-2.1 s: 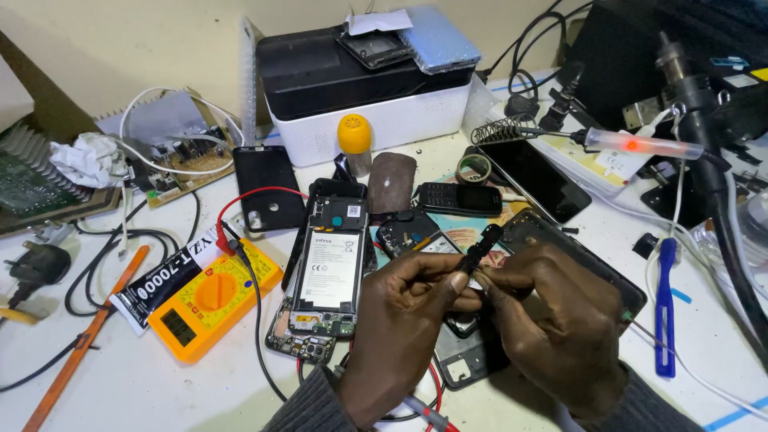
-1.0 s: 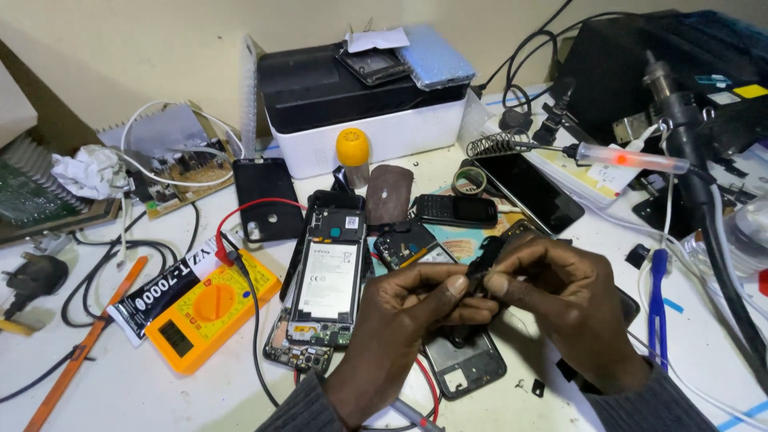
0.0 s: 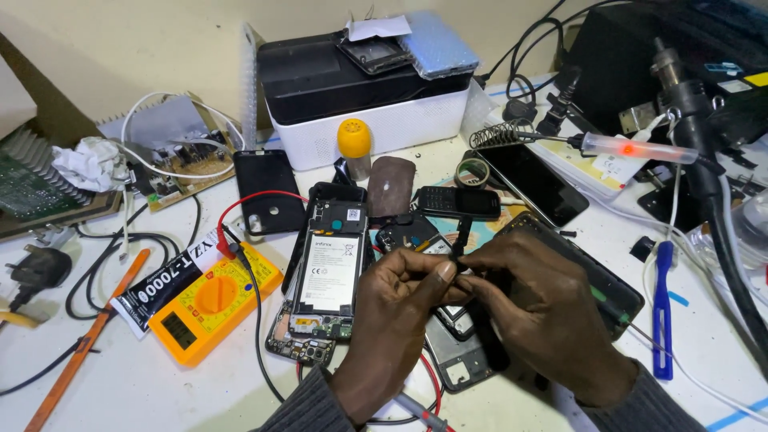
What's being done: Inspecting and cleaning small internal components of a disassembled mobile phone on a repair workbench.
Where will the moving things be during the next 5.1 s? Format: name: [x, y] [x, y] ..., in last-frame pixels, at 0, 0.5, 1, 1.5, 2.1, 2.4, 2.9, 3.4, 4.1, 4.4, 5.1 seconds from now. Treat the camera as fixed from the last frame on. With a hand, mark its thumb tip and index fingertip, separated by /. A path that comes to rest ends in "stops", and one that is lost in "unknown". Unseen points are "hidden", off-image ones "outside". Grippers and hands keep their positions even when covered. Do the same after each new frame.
black plastic speaker housing: [461, 242] [472, 252] [471, 248] [476, 245] [487, 254] [493, 263] [480, 266] [463, 262] [430, 241] [455, 227] [455, 227]
small silver phone speaker: hidden hidden hidden hidden [469, 278] [469, 277] [470, 276] [471, 275] [499, 274] [504, 278] [525, 289]
left hand: [452, 265]/[453, 267] [457, 282]/[454, 283] [457, 271]/[454, 276] [455, 272]/[453, 260] [460, 275]/[459, 262] [469, 291]/[463, 274] [466, 297]/[455, 245] [464, 290]/[459, 255] [434, 266]/[417, 217] [497, 297]/[495, 247] [519, 297]/[512, 275]
right hand: [466, 286]/[466, 261] [461, 290]/[470, 279] [457, 297]/[474, 289] [467, 293]/[476, 275] [471, 277]/[479, 278] [481, 286]/[495, 275] [486, 295]/[494, 273] [484, 286]/[481, 271] [508, 286]/[509, 267] [516, 291]/[516, 271] [526, 302]/[543, 281]

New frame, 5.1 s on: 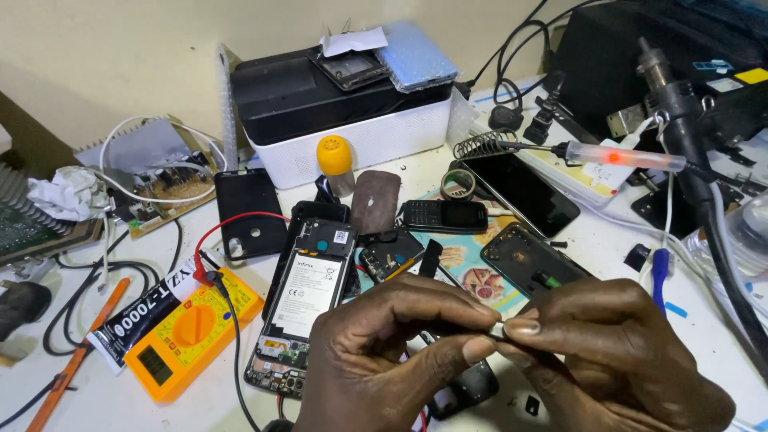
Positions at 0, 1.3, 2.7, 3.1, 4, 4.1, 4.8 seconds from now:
small silver phone speaker: [498, 329] [501, 337] [490, 325] [492, 325] [509, 336] [512, 339] [464, 310]
left hand: [488, 341]/[481, 316] [491, 347]/[464, 285] [475, 326]/[486, 299] [480, 328]/[490, 300] [497, 347]/[503, 311] [500, 347]/[506, 318] [461, 320]/[453, 309]
right hand: [503, 339]/[518, 317] [538, 353]/[542, 304] [500, 341]/[511, 303] [495, 336]/[510, 299] [509, 346]/[521, 316] [511, 345]/[523, 318] [598, 303]/[593, 274]

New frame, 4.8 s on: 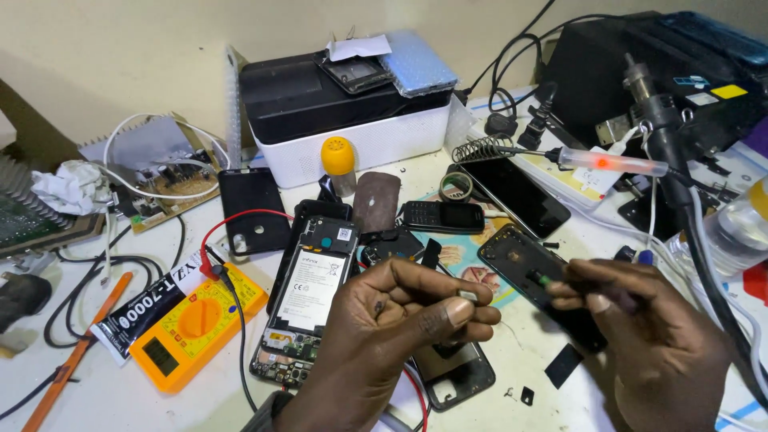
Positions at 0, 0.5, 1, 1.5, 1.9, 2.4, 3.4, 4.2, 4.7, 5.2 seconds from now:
small silver phone speaker: [468, 298] [460, 304] [462, 304] [467, 309] [463, 305] [460, 305] [459, 307] [463, 306] [460, 307] [503, 338]
blue toothbrush: [646, 258] [646, 258] [677, 302] [541, 348] [553, 350] [531, 341] [536, 344] [528, 353] [565, 342] [674, 360]
left hand: [466, 305]/[457, 297] [457, 312]/[459, 289] [453, 314]/[461, 282] [457, 315]/[453, 276] [453, 311]/[436, 273] [454, 313]/[432, 275] [452, 316]/[432, 273] [454, 318]/[462, 290] [450, 314]/[451, 271] [492, 347]/[494, 320]
right hand: [589, 295]/[585, 269] [601, 336]/[596, 306] [685, 307]/[689, 281] [561, 364]/[553, 345] [597, 376]/[577, 352] [570, 368]/[552, 347] [597, 393]/[567, 350] [549, 380]/[550, 357] [599, 395]/[592, 344] [513, 364]/[525, 330]

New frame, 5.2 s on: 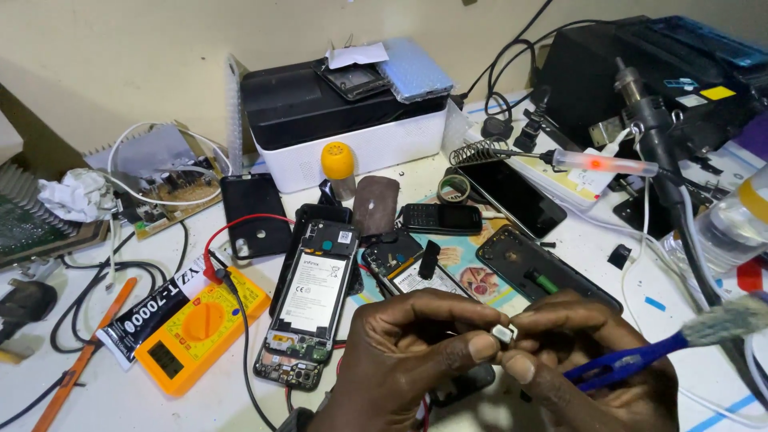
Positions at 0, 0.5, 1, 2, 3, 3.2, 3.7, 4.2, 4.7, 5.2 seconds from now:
black plastic speaker housing: [428, 260] [428, 260] [428, 260] [428, 260] [428, 260] [428, 260] [428, 260] [424, 254] [464, 289] [474, 290]
blue toothbrush: [664, 348] [653, 334] [663, 348] [628, 389] [522, 345] [519, 340] [622, 288] [630, 316] stops
left hand: [491, 342]/[493, 316] [496, 341]/[504, 308] [496, 338]/[503, 319] [501, 346]/[507, 324] [360, 222]/[359, 188] [327, 198]/[331, 169] [399, 273]/[413, 242] [416, 253]/[425, 240] [450, 286]/[468, 255] [455, 300]/[461, 271]
right hand: [513, 358]/[523, 326] [517, 346]/[524, 326] [521, 353]/[525, 339] [517, 358]/[523, 309] [517, 360]/[513, 326] [518, 353]/[512, 327] [645, 309]/[643, 274] [621, 297]/[612, 267] [488, 294]/[482, 279] [532, 386]/[521, 376]

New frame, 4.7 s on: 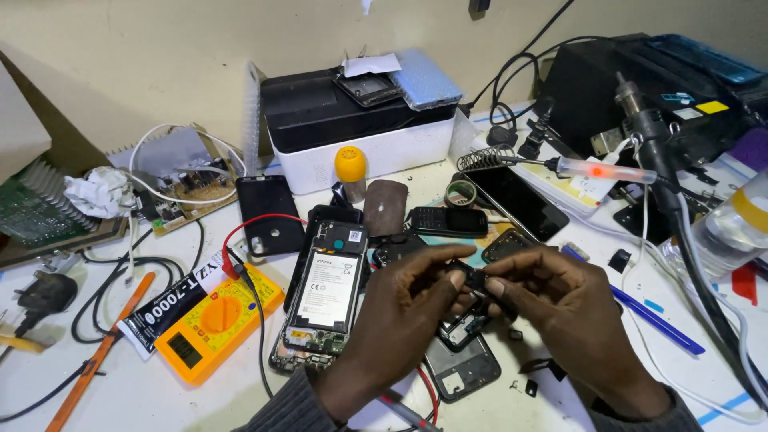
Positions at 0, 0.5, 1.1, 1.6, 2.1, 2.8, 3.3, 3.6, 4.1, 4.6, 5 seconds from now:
black plastic speaker housing: [475, 281] [483, 282] [479, 279] [473, 283] [470, 285] [474, 289] [478, 284] [503, 276] [541, 308] [544, 314] [535, 288]
metal scalpel blade: [535, 365] [527, 369] [535, 316] [489, 275] hidden hidden hidden [537, 251] [574, 287] [576, 292] [592, 275]
left hand: [461, 279]/[477, 251] [464, 293]/[470, 267] [471, 298]/[468, 273] [468, 299]/[467, 275] [467, 302]/[469, 275] [470, 304]/[472, 281] [467, 305]/[469, 275] [484, 301]/[475, 273] [527, 326]/[513, 283] [529, 338]/[515, 286] [508, 297]/[498, 260]
right hand: [494, 290]/[488, 276] [535, 379]/[524, 370] [552, 318]/[543, 314] [499, 293]/[492, 281] [494, 298]/[487, 283] [502, 302]/[496, 286] [514, 292]/[508, 274] [556, 270]/[559, 240] [593, 308]/[589, 284] [594, 311]/[591, 286] [604, 304]/[609, 276]

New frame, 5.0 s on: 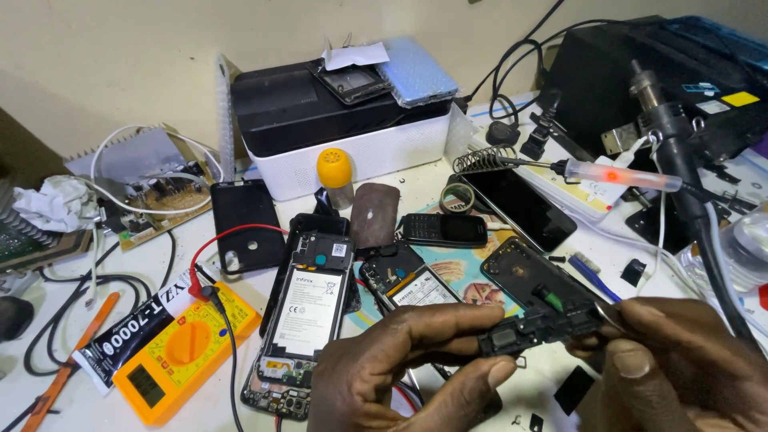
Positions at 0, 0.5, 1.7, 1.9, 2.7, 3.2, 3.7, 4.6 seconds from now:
black plastic speaker housing: [539, 330] [528, 334] [522, 342] [522, 344] [522, 348] [532, 337] [468, 299] [493, 337]
metal scalpel blade: [608, 316] [520, 349] [511, 352] [510, 353] [515, 361] [612, 321] [556, 278] [506, 350]
left hand: [507, 363]/[494, 310] [513, 370]/[498, 317] [504, 377]/[495, 324] [506, 378]/[492, 322] [511, 377]/[489, 328] [500, 367]/[494, 314] [460, 326]/[458, 284] [469, 360]/[467, 319]
right hand: [621, 345]/[626, 309] [559, 430]/[541, 359] [528, 414]/[528, 352] [523, 406]/[530, 349] [519, 427]/[528, 364] [613, 325]/[633, 307] [579, 304]/[582, 277] [523, 377]/[519, 359]

